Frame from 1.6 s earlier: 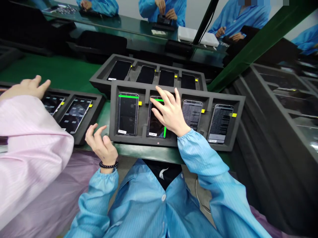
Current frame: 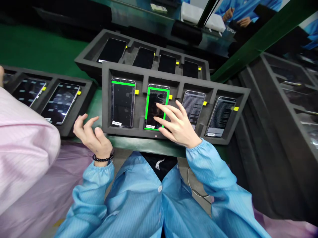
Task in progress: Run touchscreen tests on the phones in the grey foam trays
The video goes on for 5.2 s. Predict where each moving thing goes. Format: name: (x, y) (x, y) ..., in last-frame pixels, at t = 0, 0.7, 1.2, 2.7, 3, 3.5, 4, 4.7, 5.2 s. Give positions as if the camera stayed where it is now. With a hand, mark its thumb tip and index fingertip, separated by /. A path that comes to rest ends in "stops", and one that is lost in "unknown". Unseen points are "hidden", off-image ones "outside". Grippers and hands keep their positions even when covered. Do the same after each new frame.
right hand: (158, 127)/(154, 120) (147, 133)/(146, 130) (157, 93)/(154, 85) (111, 131)/(116, 129) (113, 110)/(112, 102) (111, 133)/(113, 129) (110, 130)/(116, 127) (126, 132)/(127, 129) (134, 101)/(131, 94)

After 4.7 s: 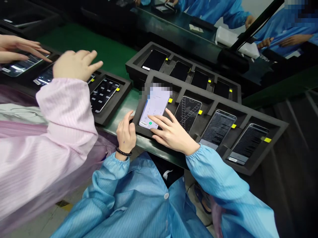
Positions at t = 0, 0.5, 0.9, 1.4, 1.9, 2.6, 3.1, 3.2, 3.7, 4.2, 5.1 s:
right hand: (152, 135)/(151, 133) (169, 110)/(166, 103) (168, 108)/(167, 102) (158, 133)/(156, 130) (156, 138)/(155, 133) (146, 135)/(146, 130) (175, 132)/(170, 130) (189, 128)/(182, 124) (198, 120)/(195, 111) (179, 136)/(174, 130) (185, 131)/(183, 122)

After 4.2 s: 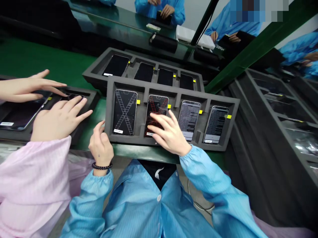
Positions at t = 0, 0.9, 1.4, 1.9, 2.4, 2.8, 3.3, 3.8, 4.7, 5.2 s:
right hand: (153, 133)/(148, 129) (158, 127)/(155, 119) (164, 142)/(162, 138) (166, 109)/(164, 102) (151, 139)/(148, 133) (150, 132)/(146, 126) (135, 102)/(134, 96) (123, 125)/(122, 118) (114, 98)/(115, 94) (115, 99)/(115, 93)

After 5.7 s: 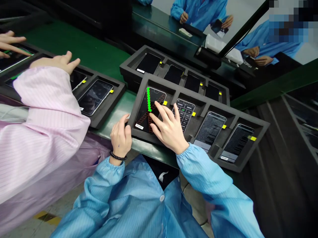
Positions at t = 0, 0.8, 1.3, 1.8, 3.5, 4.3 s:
right hand: (151, 123)/(150, 115) (162, 117)/(160, 108) (162, 108)/(160, 101) (147, 124)/(146, 116) (205, 128)/(188, 119) (157, 112)/(156, 105)

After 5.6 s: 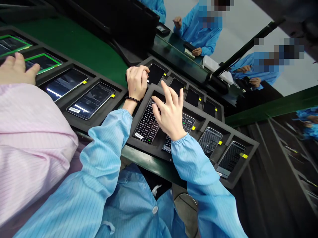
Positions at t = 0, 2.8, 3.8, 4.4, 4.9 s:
left hand: (147, 70)/(150, 74) (131, 112)/(141, 98) (134, 157)/(140, 136) (134, 156)/(137, 135) (133, 155)/(135, 134)
right hand: (154, 103)/(152, 100) outside/(255, 199) (166, 160)/(166, 147) (168, 160)/(166, 149) (169, 159)/(167, 148)

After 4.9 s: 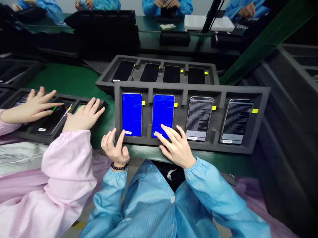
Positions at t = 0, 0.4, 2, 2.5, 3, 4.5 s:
smartphone: (162, 116) (162, 116) (193, 196) (198, 221) (197, 228) (197, 197)
clear screen film with yellow tab: (162, 116) (162, 116) (193, 196) outside outside (171, 166)
left hand: (125, 149)/(125, 132) (124, 149)/(118, 131) (197, 187)/(190, 162) (204, 221)/(193, 175) (199, 223)/(194, 178) (199, 188)/(199, 165)
right hand: (161, 143)/(155, 134) (162, 143)/(157, 131) (213, 170)/(219, 189) outside outside (226, 197)/(211, 166)

